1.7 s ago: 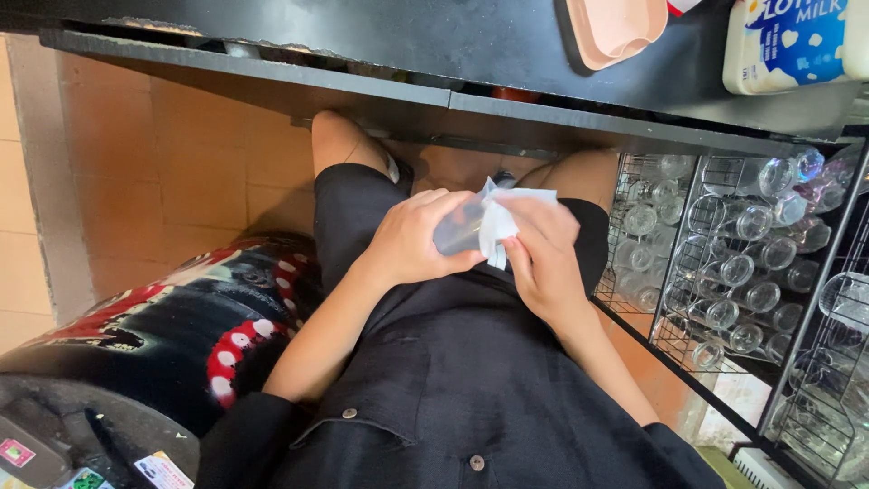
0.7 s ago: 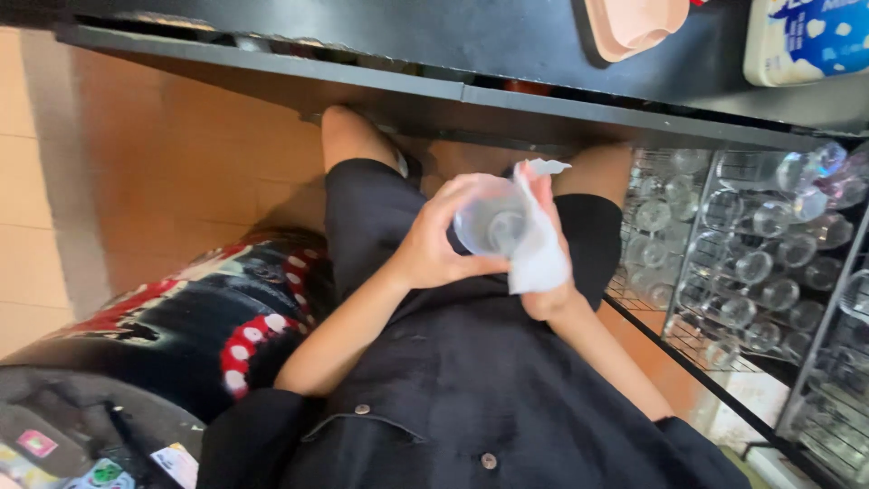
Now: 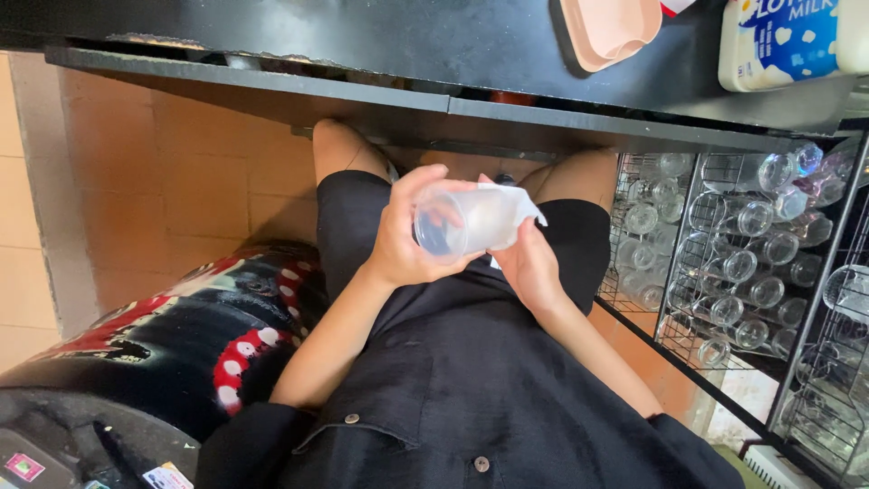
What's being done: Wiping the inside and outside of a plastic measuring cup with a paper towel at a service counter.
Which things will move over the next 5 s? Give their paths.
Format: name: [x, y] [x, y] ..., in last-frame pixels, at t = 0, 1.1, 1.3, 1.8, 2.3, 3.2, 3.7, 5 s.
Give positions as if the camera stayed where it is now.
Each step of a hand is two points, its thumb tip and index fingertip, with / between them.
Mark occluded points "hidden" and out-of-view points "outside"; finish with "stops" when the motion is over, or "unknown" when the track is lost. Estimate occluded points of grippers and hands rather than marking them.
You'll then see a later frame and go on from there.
clear plastic measuring cup: [459, 221] [451, 219] [465, 260] [466, 211] [463, 204] [482, 255] [471, 199] [436, 212]
white paper towel: [513, 213] [521, 209] [487, 226] [526, 185] [526, 181] [498, 192] [509, 224] [518, 197]
left hand: [478, 253]/[442, 175] [476, 239]/[441, 206] [483, 289]/[474, 224] [487, 246]/[439, 180] [484, 234]/[440, 179] [487, 300]/[472, 218] [499, 224]/[443, 175] [461, 242]/[431, 178]
right hand: [525, 212]/[487, 183] [479, 246]/[461, 191] [481, 231]/[460, 187] [540, 206]/[495, 166] [514, 226]/[504, 198] [523, 224]/[492, 212] [515, 228]/[501, 209] [516, 236]/[501, 210]

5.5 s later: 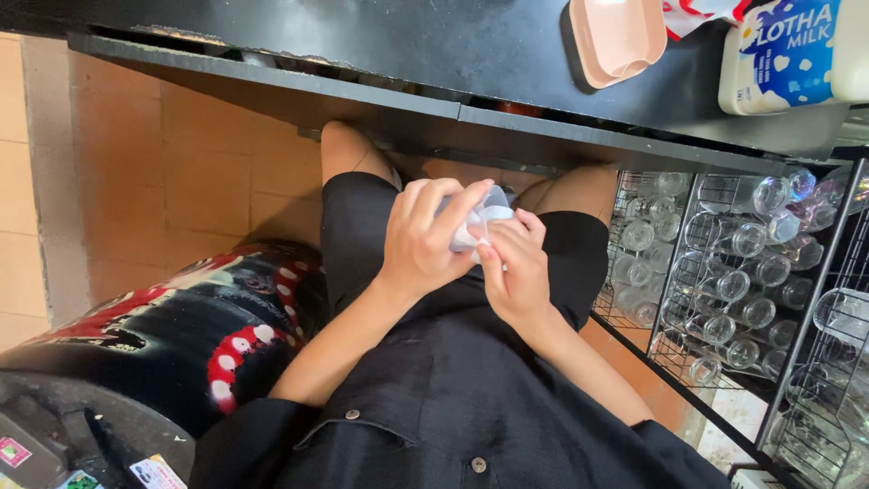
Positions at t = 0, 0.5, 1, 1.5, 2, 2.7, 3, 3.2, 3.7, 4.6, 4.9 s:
clear plastic measuring cup: [474, 215] [462, 254] [473, 219] [445, 218] [473, 203] [439, 201] [458, 230] [439, 220] [470, 185] [449, 219] [458, 253]
white paper towel: [485, 224] [459, 254] [483, 239] [497, 220] [529, 221] [497, 214] [521, 190] [500, 207] [494, 256] [496, 206] [506, 266]
left hand: [487, 236]/[485, 183] [468, 295]/[479, 225] [464, 245]/[489, 203] [471, 249]/[460, 177] [492, 247]/[474, 182] [447, 230]/[401, 165] [455, 244]/[449, 205] [429, 228]/[448, 192] [483, 222]/[449, 186] [464, 248]/[447, 183] [465, 297]/[481, 218]
right hand: [478, 246]/[471, 234] [459, 291]/[445, 261] [473, 263]/[463, 231] [493, 264]/[496, 222] [486, 297]/[487, 210] [546, 256]/[482, 201] [531, 264]/[498, 207] [559, 238]/[491, 203] [566, 249]/[483, 213] [489, 238]/[491, 194] [484, 295]/[464, 234]

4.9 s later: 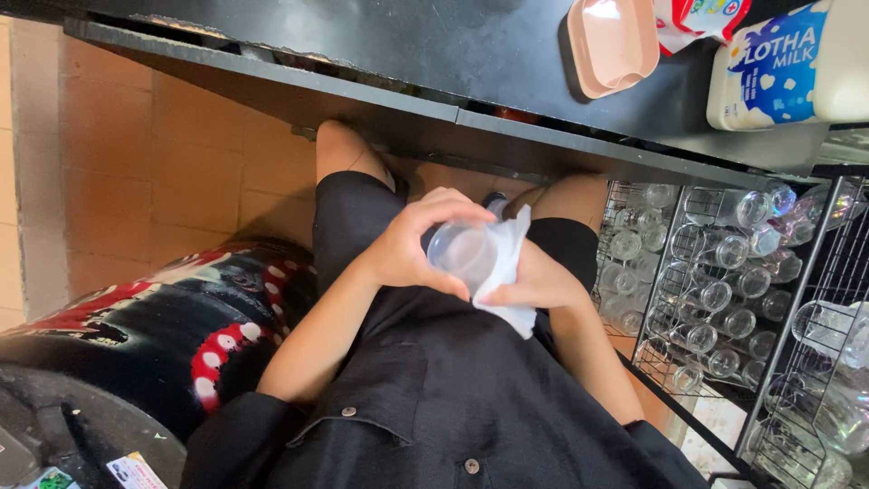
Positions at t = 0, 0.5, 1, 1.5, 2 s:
clear plastic measuring cup: [463, 253] [462, 243] [453, 215] [470, 219] [473, 233]
white paper towel: [506, 268] [493, 272] [494, 225] [523, 199] [517, 218]
left hand: [468, 296]/[487, 218] [476, 280]/[485, 224] [456, 236]/[447, 182] [496, 253]/[450, 178] [494, 261]/[495, 201]
right hand: [485, 295]/[466, 235] [462, 302]/[450, 242] [464, 249]/[470, 206] [510, 204]/[501, 192] [493, 223]/[500, 207]

